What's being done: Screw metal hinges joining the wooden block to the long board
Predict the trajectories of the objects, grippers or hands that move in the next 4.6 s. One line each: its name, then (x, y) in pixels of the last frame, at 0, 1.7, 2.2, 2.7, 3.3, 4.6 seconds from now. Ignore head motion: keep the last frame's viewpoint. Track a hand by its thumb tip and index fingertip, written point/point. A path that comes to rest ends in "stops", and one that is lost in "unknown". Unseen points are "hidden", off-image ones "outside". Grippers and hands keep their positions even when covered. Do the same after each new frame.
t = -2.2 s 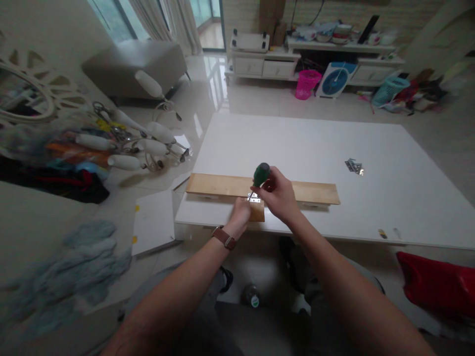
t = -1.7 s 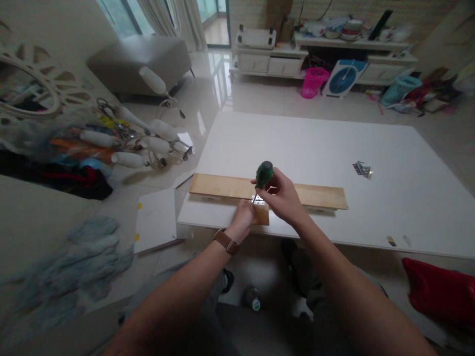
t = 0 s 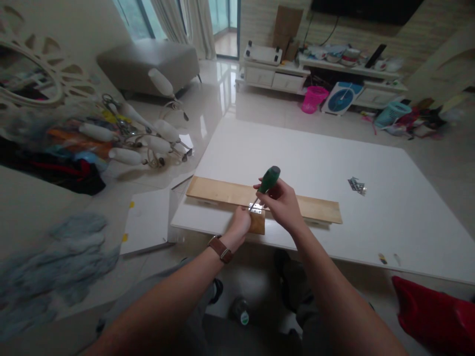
green-handled screwdriver: (267, 183) (271, 190) (268, 191) (270, 189) (273, 191) (262, 189)

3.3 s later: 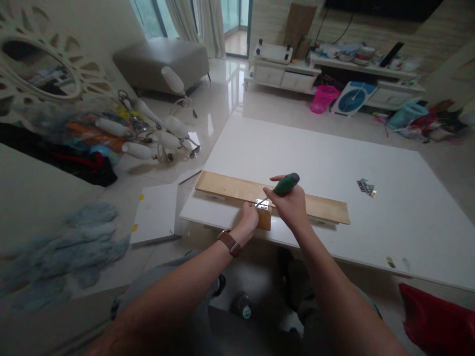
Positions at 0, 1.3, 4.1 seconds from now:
green-handled screwdriver: (281, 187) (271, 184) (277, 190)

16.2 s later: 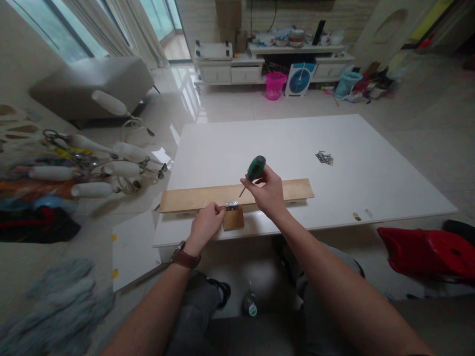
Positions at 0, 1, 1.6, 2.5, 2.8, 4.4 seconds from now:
green-handled screwdriver: (254, 172) (273, 163) (272, 165) (264, 169) (257, 173) (251, 176)
small wooden block: (234, 219) (231, 204) (231, 201) (231, 193) (231, 192) hidden
right hand: (241, 179)/(249, 177) (258, 166)/(265, 163) (257, 168)/(265, 168) (249, 173)/(257, 173) (240, 178)/(250, 178) (238, 184)/(249, 185)

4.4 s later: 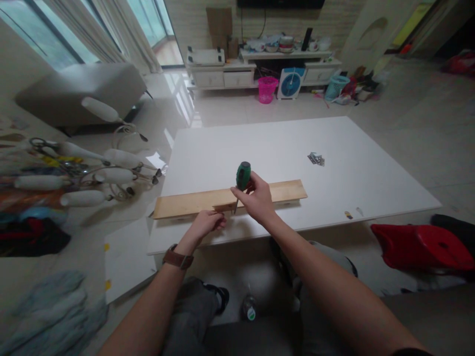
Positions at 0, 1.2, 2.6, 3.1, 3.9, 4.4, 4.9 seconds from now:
green-handled screwdriver: (243, 180) (246, 182) (245, 184) (247, 181) (229, 197) (227, 200) (226, 201)
right hand: (230, 188)/(242, 188) (235, 187)/(239, 183) (235, 189)/(238, 186) (232, 184)/(236, 179) (218, 207)/(216, 198) (215, 208)/(214, 202) (215, 209)/(214, 204)

